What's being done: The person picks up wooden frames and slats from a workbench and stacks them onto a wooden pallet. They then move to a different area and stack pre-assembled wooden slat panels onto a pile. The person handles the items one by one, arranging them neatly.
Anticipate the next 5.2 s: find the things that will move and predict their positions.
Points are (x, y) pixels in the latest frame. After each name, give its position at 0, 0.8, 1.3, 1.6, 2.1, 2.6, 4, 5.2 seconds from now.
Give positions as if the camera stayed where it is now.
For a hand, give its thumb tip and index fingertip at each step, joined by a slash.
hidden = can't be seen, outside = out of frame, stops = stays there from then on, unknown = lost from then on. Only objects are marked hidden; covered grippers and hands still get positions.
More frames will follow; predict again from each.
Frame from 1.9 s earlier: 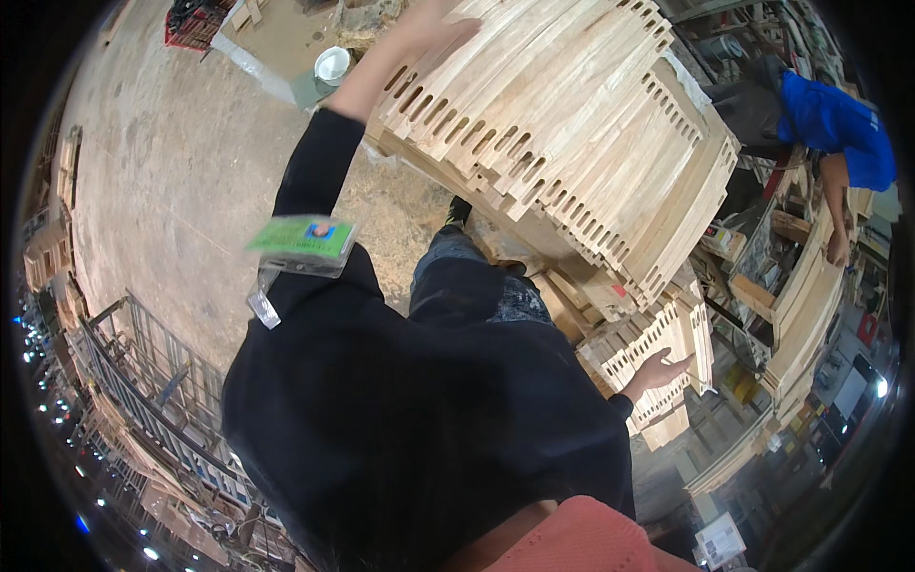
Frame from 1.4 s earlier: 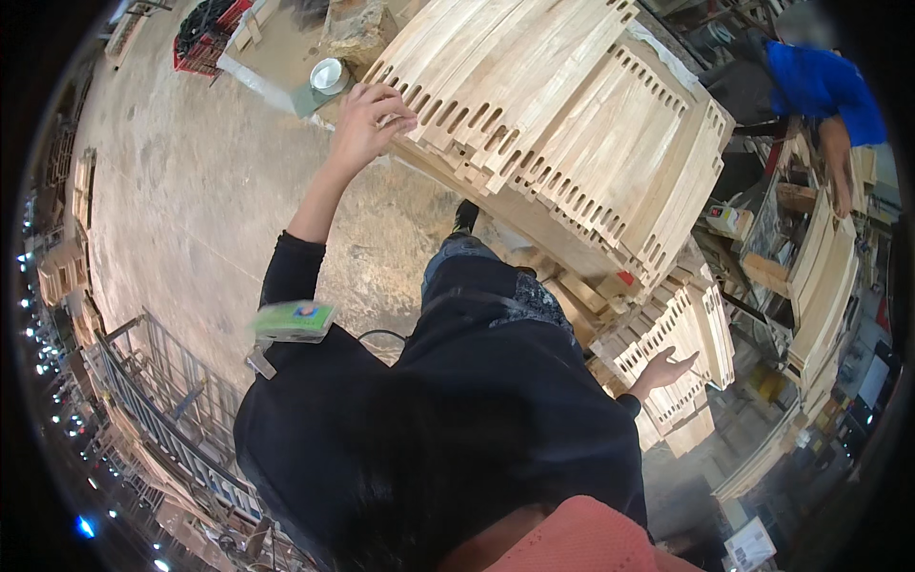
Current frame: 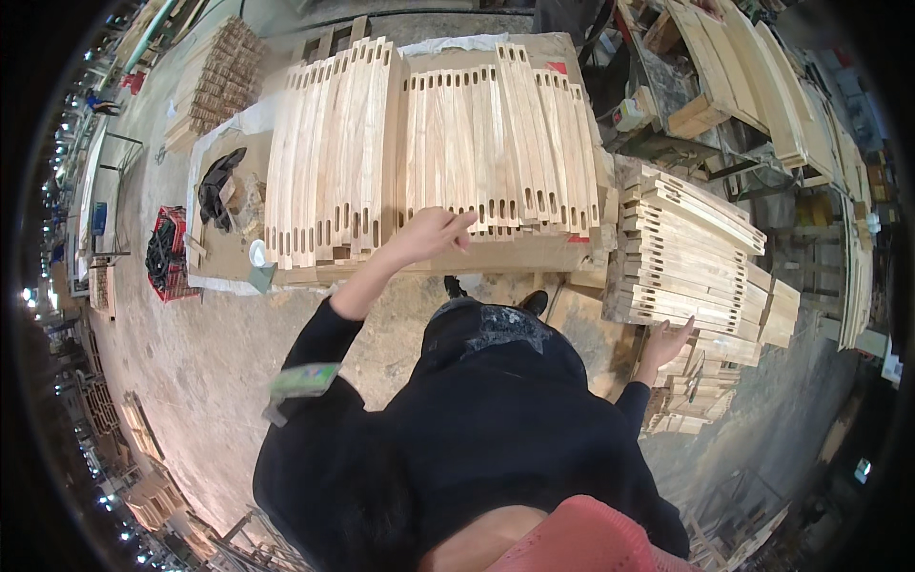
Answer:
thin white-tipped stick tool: hidden (703, 392) (687, 409) (678, 419) (664, 433) (667, 470) (627, 491) (659, 481)
green air hose with nozzle: hidden hidden (701, 388) (701, 388) (701, 388) (701, 388) (720, 406) (721, 358)
pair of slotted wooden slats: (523, 132) (437, 113) (398, 133) hidden hidden hidden hidden hidden
left hand: (473, 220)/(460, 238) (459, 100)/(410, 74) (401, 111)/(383, 91) (534, 120)/(533, 87) (649, 256)/(664, 244) (650, 342)/(662, 339) (717, 409)/(716, 402) (729, 341)/(727, 332)
right hand: (669, 319)/(696, 313) (676, 361)/(698, 360) (673, 344)/(696, 343) (663, 365)/(685, 366) (649, 406)/(666, 414) (645, 445)/(664, 452) (620, 476)/(630, 478) (653, 466)/(663, 469)

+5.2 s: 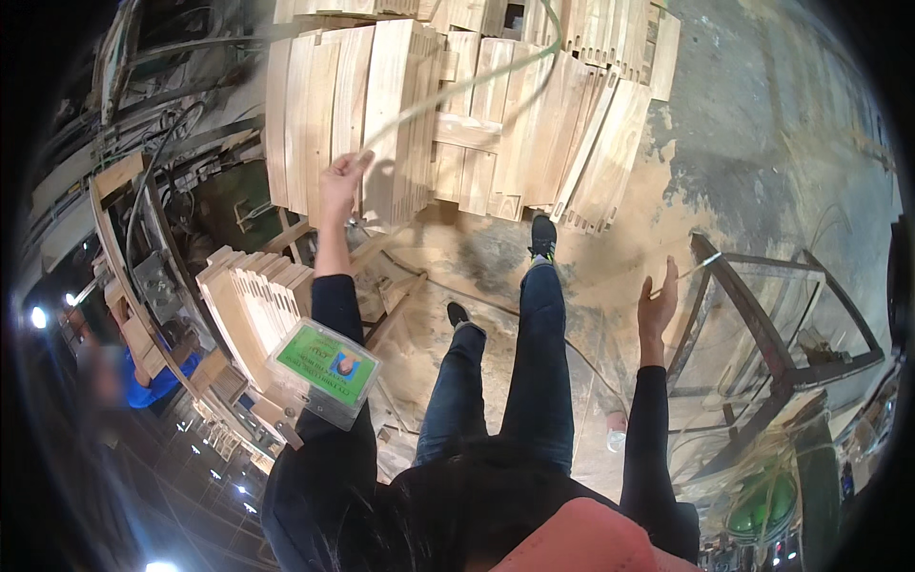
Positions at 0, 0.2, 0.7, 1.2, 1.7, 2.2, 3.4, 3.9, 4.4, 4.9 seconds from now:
thin white-tipped stick tool: (695, 269) (701, 273) (697, 273) (690, 266) (683, 258) (662, 151) (654, 153) (651, 147) (647, 146) (648, 136)
green air hose with nozzle: (436, 100) (286, 86) (386, 85) (416, 110) (422, 101) stops
bundle of slotted wooden slats: (583, 143) (583, 143) (583, 143) (583, 143) (583, 143) (583, 143) (563, 130) (562, 137) (559, 140) (566, 147)
left hand: (361, 156)/(355, 153) (295, 141)/(306, 151) (329, 172)/(300, 170) (366, 171)/(348, 157) (428, 178)/(404, 138) (561, 137)/(500, 100) (565, 139)/(531, 113) (575, 144)/(536, 113) (572, 148)/(529, 114) (580, 160)/(545, 127)

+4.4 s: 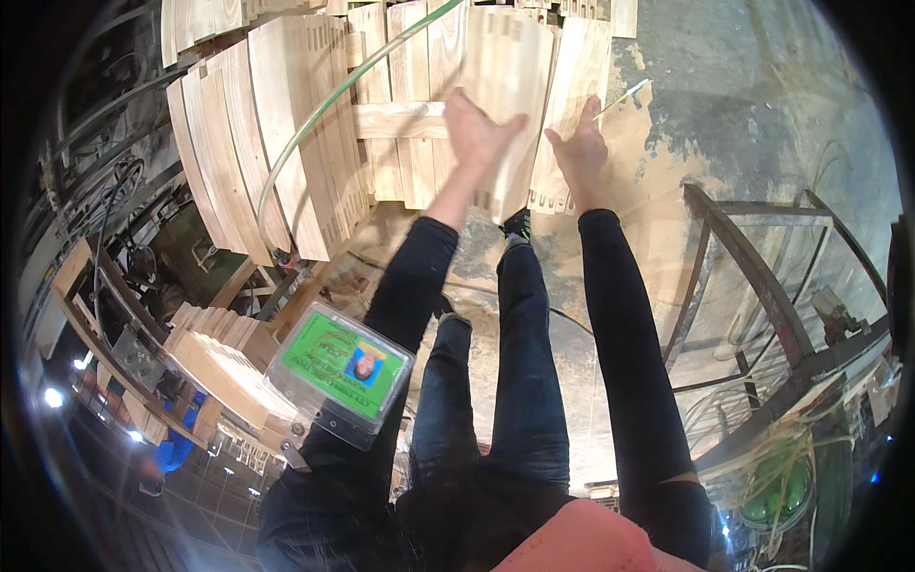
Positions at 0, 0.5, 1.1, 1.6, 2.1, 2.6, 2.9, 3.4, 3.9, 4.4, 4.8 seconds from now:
thin white-tipped stick tool: (620, 99) (620, 87) hidden hidden hidden hidden (292, 464) (294, 462) (289, 465) (296, 468) (292, 477)
bundle of slotted wooden slats: (500, 112) (511, 119) (327, 417) (340, 512) (349, 511) (311, 480) (317, 472) (318, 469) (315, 469) (312, 469) (310, 462)
left hand: (523, 117)/(461, 85) (534, 131)/(482, 97) (361, 444)/(307, 423) (331, 521)/(324, 509) (346, 518)/(341, 507) (315, 498)/(313, 489) (324, 483)/(318, 484) (324, 477)/(316, 483) (345, 479)/(325, 482) (307, 484)/(303, 480) (286, 466)/(284, 465)
right hand: (550, 129)/(598, 94) (576, 135)/(599, 93) (333, 434)/(335, 374) (315, 511)/(315, 494) (328, 519)/(332, 512) (295, 485)/(288, 465) (311, 473)/(296, 461) (314, 471)/(301, 460) (310, 472)/(298, 462) (309, 473)/(300, 465) (309, 480)/(298, 473)

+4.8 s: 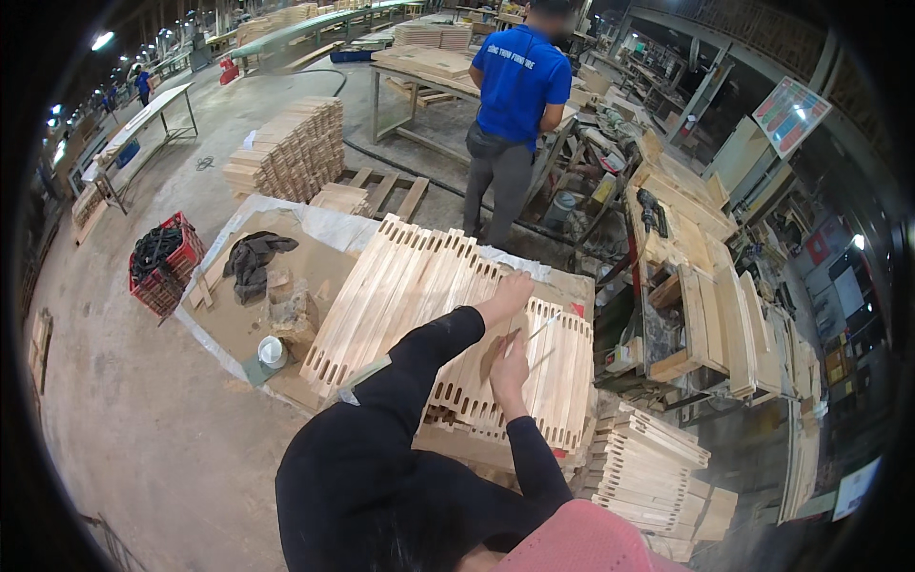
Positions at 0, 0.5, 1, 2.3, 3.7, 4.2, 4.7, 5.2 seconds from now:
thin white-tipped stick tool: (540, 329) (539, 327) (536, 329) (540, 324) outside outside outside outside
left hand: (523, 289)/(525, 286) (525, 278)/(527, 275) (525, 280)/(526, 276) (354, 455)/(347, 447) (490, 270)/(479, 261) (577, 458)/(563, 458) outside outside
right hand: (505, 338)/(522, 327) (501, 335)/(518, 325) (502, 335)/(519, 325) (500, 336)/(519, 326) outside outside outside outside

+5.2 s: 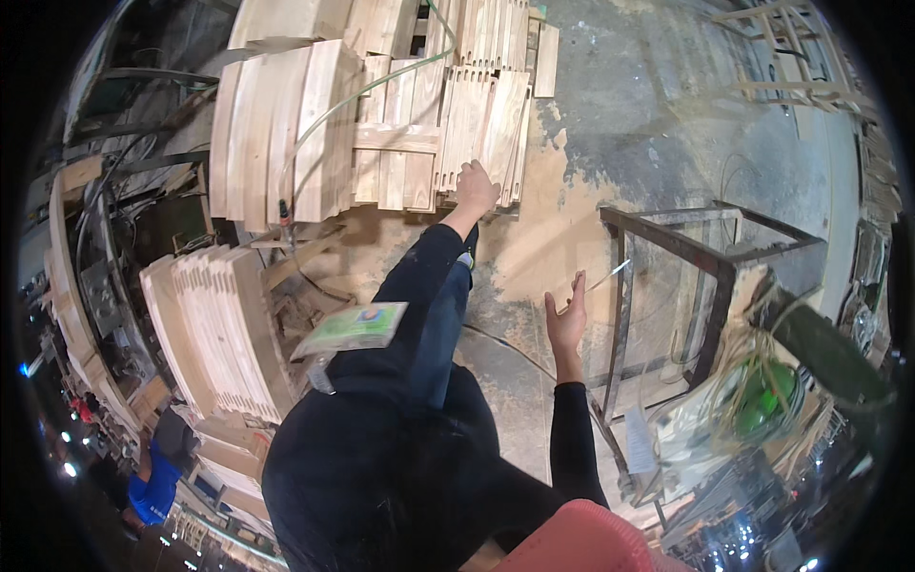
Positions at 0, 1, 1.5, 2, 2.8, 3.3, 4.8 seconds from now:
thin white-tipped stick tool: (609, 277) (575, 148) (607, 174) (611, 186) hidden hidden (173, 440)
single slotted wooden slat: (518, 140) (546, 153) (582, 179) (585, 198) (601, 216) (395, 292) hidden
bundle of slotted wooden slats: (499, 136) (499, 136) (504, 133) (508, 139) (416, 312) (266, 498) hidden
left hand: (498, 183)/(475, 163) (551, 196)/(536, 177) (515, 146)/(482, 128) (522, 145)/(480, 123) (446, 317)/(378, 295) (267, 492)/(261, 500) (260, 520)/(252, 520)
right hand: (549, 294)/(585, 270) (541, 161)/(556, 158) (577, 189)/(582, 188) (583, 210)/(589, 198) (601, 209)/(599, 187) (393, 289)/(379, 253) (209, 452)/(190, 445)

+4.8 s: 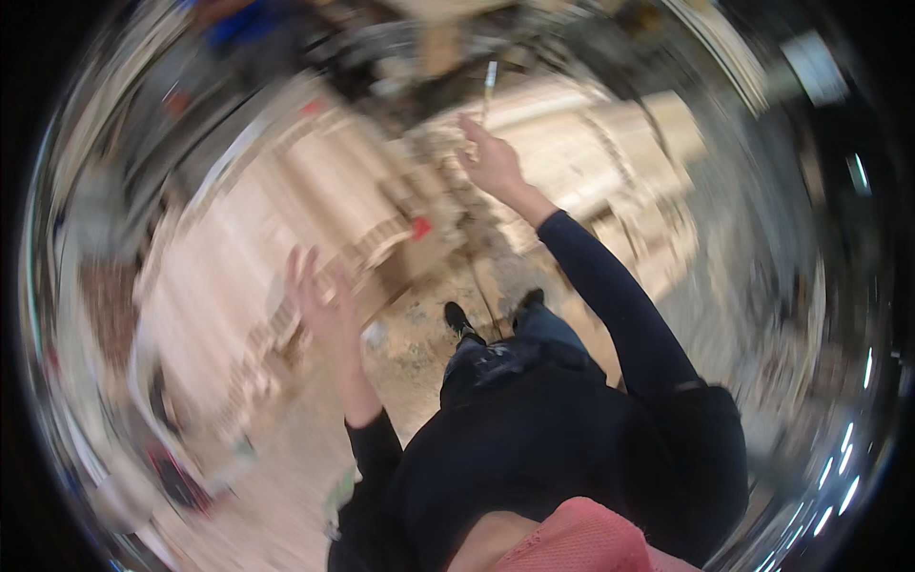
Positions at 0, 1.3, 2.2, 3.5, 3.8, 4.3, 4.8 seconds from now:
thin white-tipped stick tool: (488, 92) hidden hidden hidden hidden (568, 110) (354, 124)
bundle of slotted wooden slats: hidden (648, 257) (639, 300) (333, 187) (324, 184) stops
left hand: (339, 267)/(316, 249) (653, 274)/(650, 242) (653, 312)/(654, 270) (378, 178)/(327, 168) (402, 234)/(364, 224) (421, 335)/(414, 327) (278, 364)/(273, 358)
right hand: (458, 151)/(462, 116) (642, 356)/(648, 357) (654, 360)/(658, 359) (679, 248)/(692, 237) (655, 184)/(661, 170) (552, 141)/(541, 123) (344, 181)/(325, 152)

